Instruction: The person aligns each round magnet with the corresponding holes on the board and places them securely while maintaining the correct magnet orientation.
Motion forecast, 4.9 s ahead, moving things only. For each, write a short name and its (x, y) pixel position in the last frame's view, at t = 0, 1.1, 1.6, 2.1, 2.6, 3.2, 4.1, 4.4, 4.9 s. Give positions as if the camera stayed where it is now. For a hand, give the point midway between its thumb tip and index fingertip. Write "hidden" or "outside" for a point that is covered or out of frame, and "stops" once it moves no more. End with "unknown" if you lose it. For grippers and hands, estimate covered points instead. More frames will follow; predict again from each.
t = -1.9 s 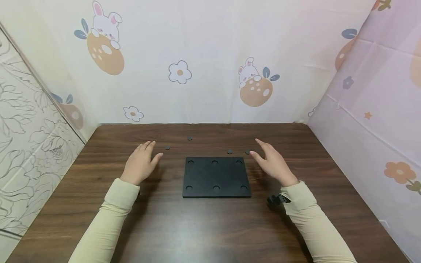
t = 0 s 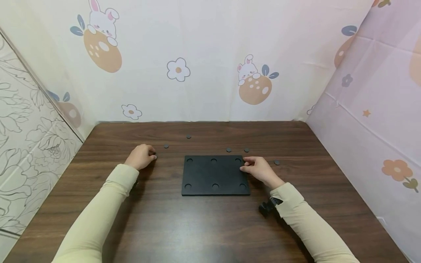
small round dark magnet: (155, 157) (157, 158) (166, 158) (178, 159) (186, 159) (189, 160) stops
left hand: (161, 155) (162, 158) (171, 159) (184, 159) (192, 160) (194, 161) stops

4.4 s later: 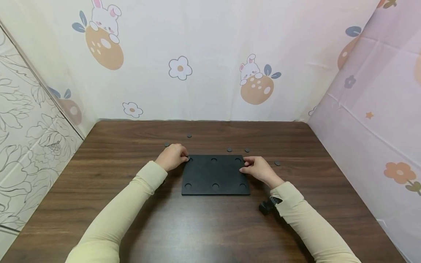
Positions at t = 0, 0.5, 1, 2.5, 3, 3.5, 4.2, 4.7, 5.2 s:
left hand: (194, 159) (196, 161) (197, 161) (188, 150) (178, 142) (173, 143) (172, 145) stops

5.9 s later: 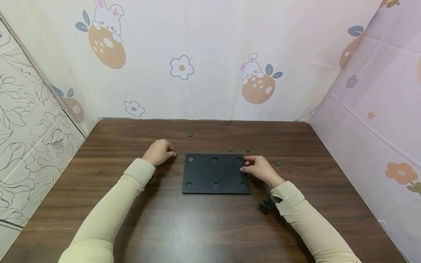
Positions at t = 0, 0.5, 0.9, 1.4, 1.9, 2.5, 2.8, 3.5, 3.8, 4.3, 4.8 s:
small round dark magnet: (175, 153) (181, 159) (185, 165) (187, 174) (190, 183) (189, 182) (189, 181) (189, 183) stops
left hand: (180, 154) (186, 160) (190, 167) (192, 177) (195, 185) (194, 184) (195, 182) (194, 186) (195, 187) (196, 188) (197, 183)

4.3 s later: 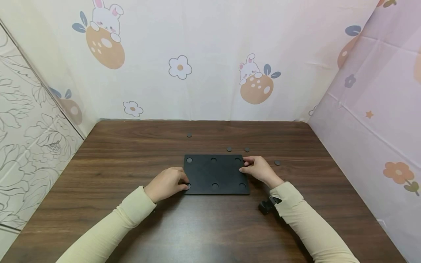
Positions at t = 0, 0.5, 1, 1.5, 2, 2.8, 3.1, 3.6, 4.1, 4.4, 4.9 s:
left hand: (194, 188) (195, 183) (195, 165) (194, 150) (193, 143) (193, 137) (193, 135) (194, 134) (195, 133) stops

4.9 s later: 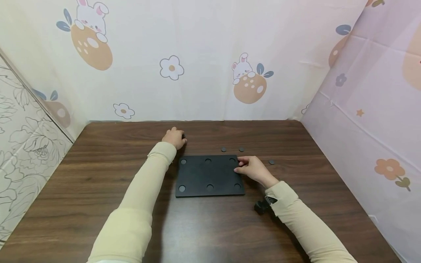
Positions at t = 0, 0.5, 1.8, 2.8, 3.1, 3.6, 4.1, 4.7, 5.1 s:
small round dark magnet: (184, 137) (184, 137) (185, 144) (194, 149) (196, 152) (203, 157) (208, 160) stops
left hand: (191, 136) (191, 137) (191, 145) (200, 148) (203, 152) (209, 157) (214, 161) stops

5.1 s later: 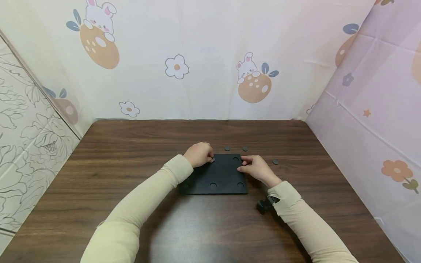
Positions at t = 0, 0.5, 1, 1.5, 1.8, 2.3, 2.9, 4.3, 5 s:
left hand: (219, 162) (219, 161) (219, 161) (219, 162) (219, 161) (219, 161) (215, 157) (188, 153) (188, 163)

